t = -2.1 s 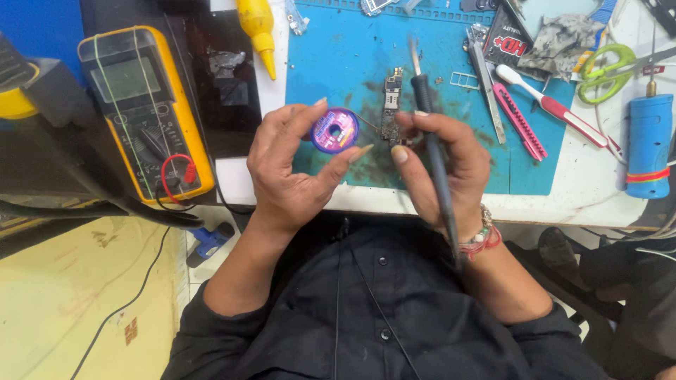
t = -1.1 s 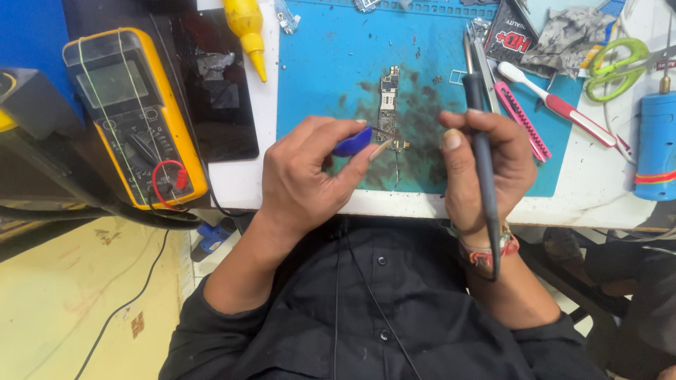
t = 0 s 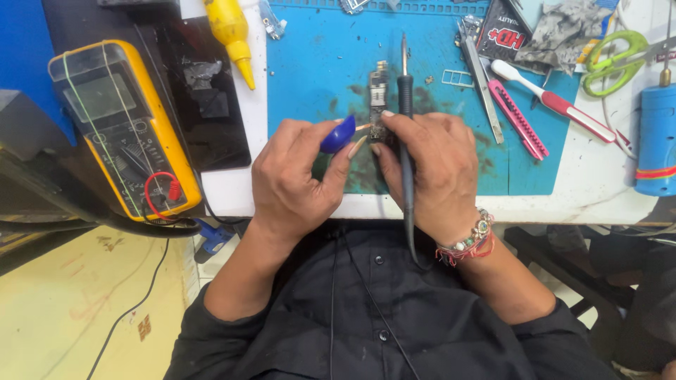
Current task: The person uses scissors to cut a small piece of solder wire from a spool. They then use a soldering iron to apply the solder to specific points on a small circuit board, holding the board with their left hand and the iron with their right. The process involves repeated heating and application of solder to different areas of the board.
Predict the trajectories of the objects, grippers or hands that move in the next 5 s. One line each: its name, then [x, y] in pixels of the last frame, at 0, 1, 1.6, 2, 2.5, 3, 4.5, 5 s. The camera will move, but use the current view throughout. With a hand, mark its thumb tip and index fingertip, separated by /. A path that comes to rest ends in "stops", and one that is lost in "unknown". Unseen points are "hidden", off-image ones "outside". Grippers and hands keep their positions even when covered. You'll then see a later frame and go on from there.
purple-blue solder wick spool: [338, 135] [342, 141] [344, 143] [332, 138] [319, 114] stops
soldering iron with dark handle: [407, 146] [413, 201] stops
small phone circuit board: [378, 104] [354, 107] [354, 107] [354, 107] [355, 110] stops
left hand: [353, 145]/[340, 125] [347, 152]/[335, 122] [349, 153]/[337, 124] [343, 149]/[323, 134] [360, 150]/[349, 113] [360, 149]/[349, 112] [351, 146]/[342, 141] [350, 143]/[341, 145]
right hand: [381, 147]/[387, 114] [395, 189]/[407, 177] [391, 188]/[403, 179] stops

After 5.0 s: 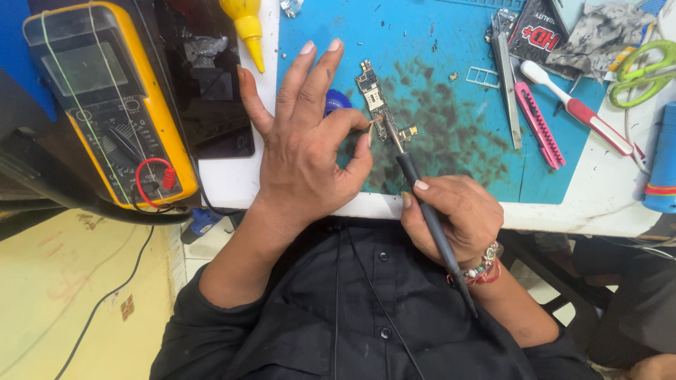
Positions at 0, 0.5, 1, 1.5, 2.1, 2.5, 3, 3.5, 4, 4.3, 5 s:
left hand: [367, 137]/[357, 138] [367, 139]/[362, 134] [379, 149]/[371, 111] stops

